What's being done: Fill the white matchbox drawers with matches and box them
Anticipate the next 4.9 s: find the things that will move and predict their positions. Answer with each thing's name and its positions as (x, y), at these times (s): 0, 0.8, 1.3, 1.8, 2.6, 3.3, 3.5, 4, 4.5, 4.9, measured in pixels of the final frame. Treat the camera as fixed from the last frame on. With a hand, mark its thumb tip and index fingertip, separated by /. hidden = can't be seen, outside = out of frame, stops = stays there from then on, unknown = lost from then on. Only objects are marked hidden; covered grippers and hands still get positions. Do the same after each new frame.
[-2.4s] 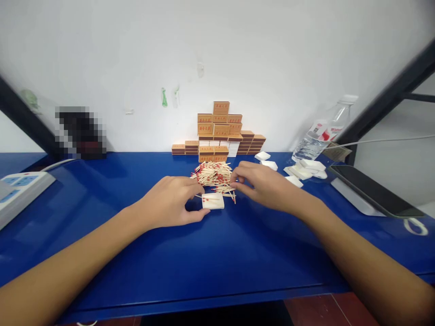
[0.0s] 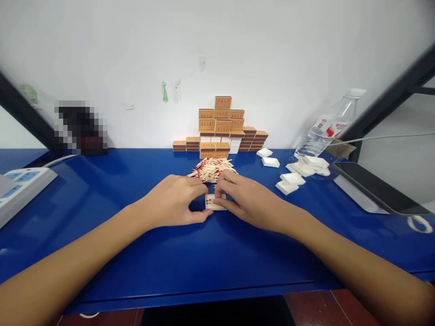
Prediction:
white matchbox drawer: (215, 202) (196, 175) (212, 190) (214, 199) (216, 203) (217, 191) (216, 189) (215, 188) (216, 204) (217, 207)
left hand: (210, 209)/(202, 204) (191, 182)/(187, 174) (207, 197)/(207, 185) (208, 207)/(206, 197) (210, 208)/(204, 202) (209, 198)/(208, 187) (209, 196)/(208, 185) (208, 195)/(207, 185) (210, 213)/(199, 207) (208, 215)/(204, 207)
right hand: (215, 202)/(218, 203) (214, 191)/(216, 195) (220, 188)/(220, 193) (219, 201)/(224, 204) (215, 200)/(219, 201) (218, 182)/(220, 183) (218, 185)/(221, 186) (220, 184)/(219, 187) (219, 201)/(216, 207) (218, 201)/(214, 209)

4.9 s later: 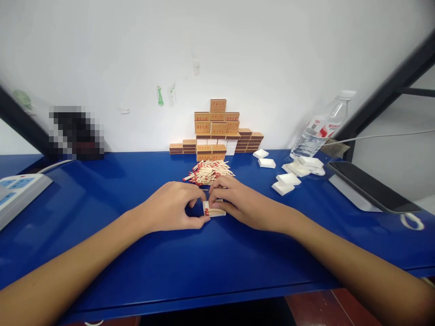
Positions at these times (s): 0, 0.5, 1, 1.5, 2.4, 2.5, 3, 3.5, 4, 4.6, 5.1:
red-tipped wooden match: hidden hidden hidden hidden hidden hidden (227, 192) (217, 191) (222, 190) (211, 205) hidden
right hand: (215, 202)/(211, 210) (223, 187)/(221, 192) (230, 191)/(233, 195) (237, 184)/(238, 186) (231, 186)/(233, 186) (232, 189)/(235, 189) (233, 189)/(239, 194) (225, 193)/(228, 198) (227, 192)/(233, 197) (214, 199)/(218, 203) (221, 190)/(223, 192)

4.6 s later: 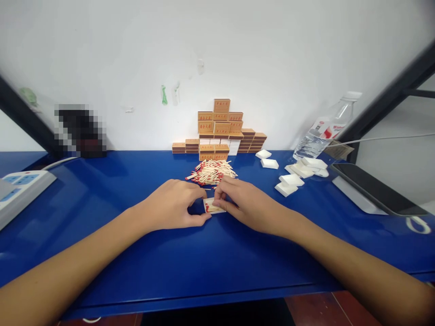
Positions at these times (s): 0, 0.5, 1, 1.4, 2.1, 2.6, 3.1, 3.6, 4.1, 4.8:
red-tipped wooden match: hidden (220, 189) (225, 188) (215, 204) hidden hidden hidden hidden hidden hidden
red-tipped wooden match: hidden hidden hidden hidden hidden (224, 187) (222, 184) (213, 198) hidden hidden
left hand: (208, 213)/(198, 209) (208, 212)/(200, 207) (207, 212)/(199, 206) (208, 213)/(199, 207) (207, 212)/(200, 207) (206, 209)/(199, 204) (206, 207)/(203, 199) (206, 208)/(202, 200) (206, 208)/(203, 199) (210, 221)/(203, 212)
right hand: (217, 198)/(221, 203) (224, 190)/(225, 192) (230, 187)/(235, 192) (219, 203)/(221, 206) (224, 192)/(224, 198) (228, 186)/(230, 190) (223, 178)/(221, 181) (217, 194)/(217, 198) (227, 185)/(231, 189) (211, 187)/(214, 190)

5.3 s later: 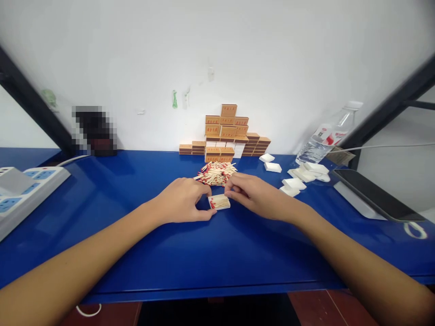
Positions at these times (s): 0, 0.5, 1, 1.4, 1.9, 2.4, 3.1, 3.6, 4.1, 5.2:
red-tipped wooden match: hidden (230, 189) (218, 201) hidden hidden hidden hidden hidden hidden hidden
red-tipped wooden match: hidden hidden hidden hidden hidden (231, 189) (229, 189) (217, 189) hidden hidden
right hand: (228, 191)/(234, 197) (233, 186)/(235, 191) (223, 200)/(224, 203) (223, 199)/(225, 202) (225, 196)/(227, 200) (238, 191)/(242, 191) (232, 187)/(235, 191) (225, 191)/(223, 194) (222, 189)/(222, 188) (221, 186)/(220, 187)

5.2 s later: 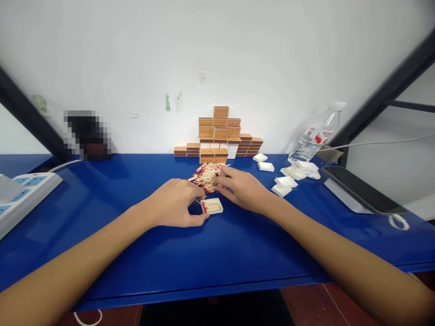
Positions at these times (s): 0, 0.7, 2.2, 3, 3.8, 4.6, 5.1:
white matchbox drawer: (212, 206) (212, 203) (213, 202) (213, 204) (192, 171) (207, 193) (212, 195)
left hand: (206, 214)/(198, 208) (207, 210)/(198, 206) (207, 211)/(202, 204) (207, 212)/(204, 204) (186, 180)/(182, 173) (201, 200)/(196, 194) (205, 204)/(201, 196)
right hand: (216, 187)/(215, 188) (213, 197)/(213, 199) (221, 199)/(221, 203) (234, 191)/(234, 195) (200, 198)/(208, 196) (223, 188)/(224, 187) (216, 182)/(217, 181)

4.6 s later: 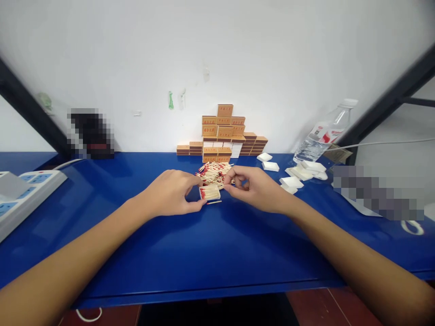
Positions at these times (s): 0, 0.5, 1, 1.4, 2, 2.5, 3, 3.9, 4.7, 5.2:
white matchbox drawer: (210, 192) (215, 194) (210, 187) (203, 178) (207, 186) (212, 194) (208, 183) (204, 182) (212, 193) (216, 196)
red-tipped wooden match: (214, 202) (214, 202) (214, 202) (211, 199) (214, 205) (215, 189) hidden hidden hidden hidden
red-tipped wooden match: hidden hidden hidden hidden hidden (220, 199) (220, 199) (218, 188) (222, 183) (216, 192)
left hand: (204, 199)/(199, 193) (209, 203)/(204, 195) (204, 195)/(201, 186) (196, 186)/(194, 177) (201, 193)/(196, 186) (205, 200)/(200, 194) (203, 193)/(199, 185) (199, 190)/(196, 181) (206, 201)/(202, 194) (210, 204)/(205, 197)
right hand: (227, 187)/(228, 187) (220, 181)/(221, 180) (221, 181)/(221, 184) (216, 199)/(218, 201) (220, 203)/(222, 205) (222, 188)/(225, 191) (223, 185)/(226, 188) (225, 188)/(223, 186) (229, 182)/(230, 185) (222, 191)/(222, 194)

